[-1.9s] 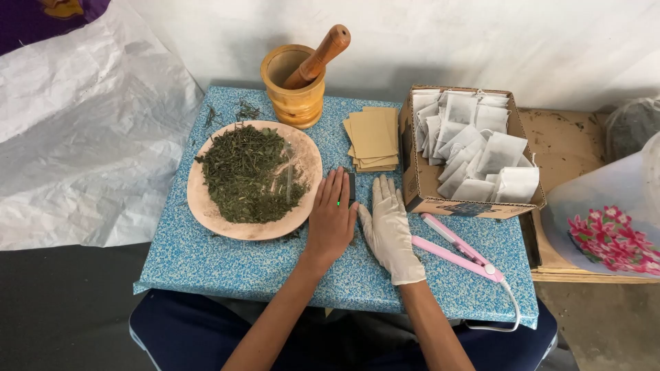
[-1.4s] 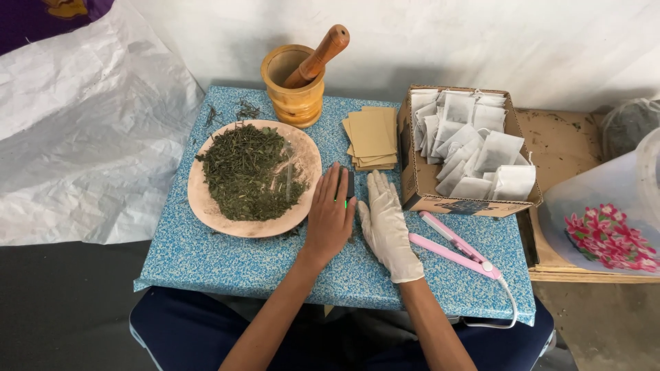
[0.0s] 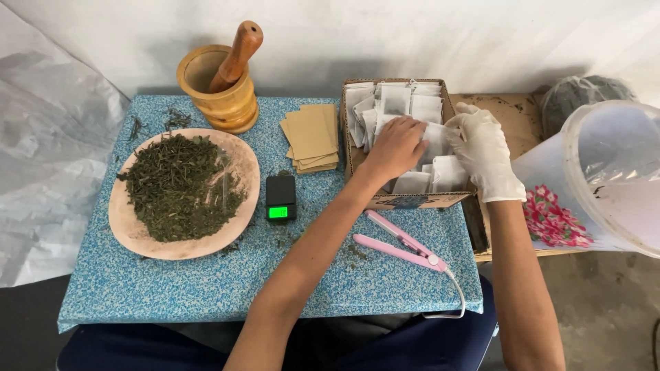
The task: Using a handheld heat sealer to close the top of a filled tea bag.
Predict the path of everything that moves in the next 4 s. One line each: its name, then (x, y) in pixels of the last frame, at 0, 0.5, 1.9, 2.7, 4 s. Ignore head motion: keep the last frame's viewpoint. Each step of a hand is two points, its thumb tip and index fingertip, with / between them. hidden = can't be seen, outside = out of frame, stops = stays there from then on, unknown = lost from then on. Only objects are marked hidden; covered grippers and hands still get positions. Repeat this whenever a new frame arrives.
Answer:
pink handheld heat sealer: (402, 243) (402, 243) (350, 227) (294, 193) (293, 201)
white filled tea bag: (435, 140) (415, 119) (280, 205) (265, 198) (272, 211)
left hand: (428, 143)/(427, 128) (416, 123)/(414, 113) (264, 196)/(268, 213) (242, 192)/(257, 185) (255, 193)/(268, 203)
right hand: (449, 132)/(448, 126) (429, 116)/(430, 112) (332, 253)/(353, 213) (277, 207)/(293, 168) (282, 215)/(287, 192)

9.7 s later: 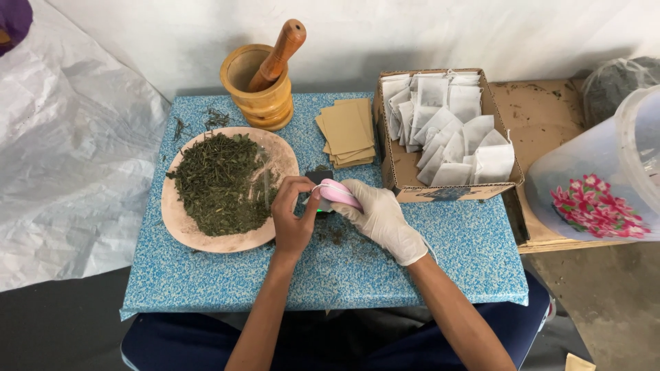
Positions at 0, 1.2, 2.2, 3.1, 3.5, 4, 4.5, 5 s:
left hand: (318, 187)/(318, 193) (319, 188)/(319, 197) (331, 199)/(326, 180) (331, 200)/(326, 191) (317, 193)/(322, 192) (317, 190)/(320, 194) stops

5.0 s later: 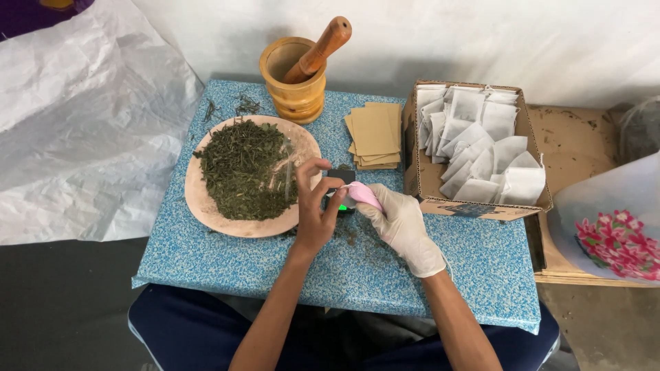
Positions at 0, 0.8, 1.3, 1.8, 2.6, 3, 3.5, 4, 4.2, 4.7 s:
white filled tea bag: (350, 198) (349, 198) (346, 197) (345, 196) (344, 193) (343, 192) stops
left hand: (345, 185)/(343, 190) (343, 184)/(341, 191) (340, 184)/(339, 190) (339, 183)/(336, 189) (335, 181)/(331, 186) (332, 179)/(331, 186) (330, 178)/(327, 186) (327, 178)/(325, 185) stops

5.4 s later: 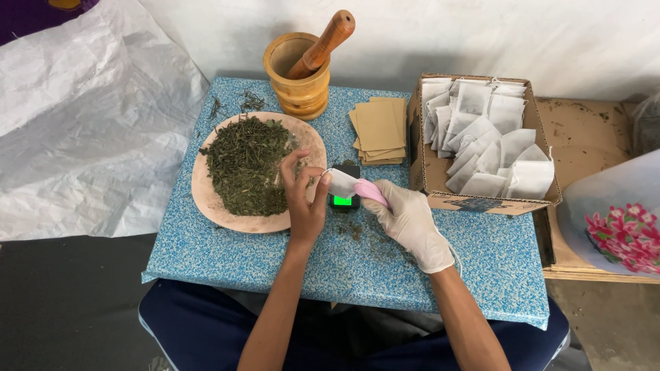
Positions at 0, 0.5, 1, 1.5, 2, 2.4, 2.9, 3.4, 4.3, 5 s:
white filled tea bag: (341, 183) (341, 183) (339, 182) (338, 181) (334, 184) (340, 188) (352, 199) stops
left hand: (328, 172)/(325, 181) (326, 171)/(324, 180) (324, 171)/(323, 179) (323, 171)/(325, 178) (315, 173)/(322, 177) (325, 173)/(327, 180) (347, 184)/(349, 189) (352, 187)/(354, 186) stops
right hand: (364, 199)/(369, 195) (365, 199)/(370, 194) (365, 199)/(369, 196) (365, 198)/(369, 194) (357, 201)/(369, 167) (357, 200)/(368, 166) (354, 203)/(363, 171) (355, 205)/(365, 180) stops

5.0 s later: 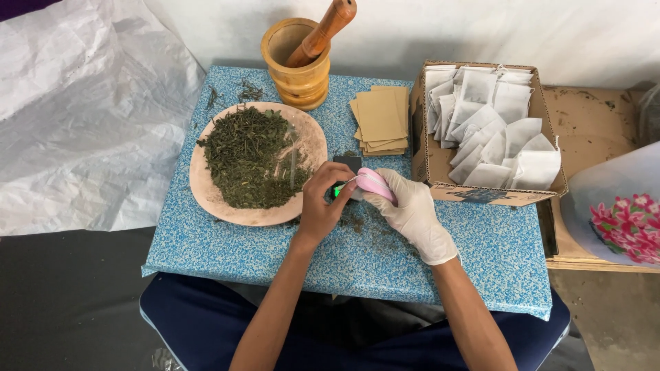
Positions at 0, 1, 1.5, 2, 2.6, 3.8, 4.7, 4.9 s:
white filled tea bag: (356, 191) (354, 191) (352, 190) (352, 189) (351, 188) (346, 181) stops
left hand: (355, 179)/(357, 180) (354, 178)/(353, 186) (351, 176)/(348, 185) (351, 175)/(346, 184) (347, 174)/(344, 184) (335, 168)/(332, 178) (332, 166)/(327, 177) (331, 167)/(327, 176)

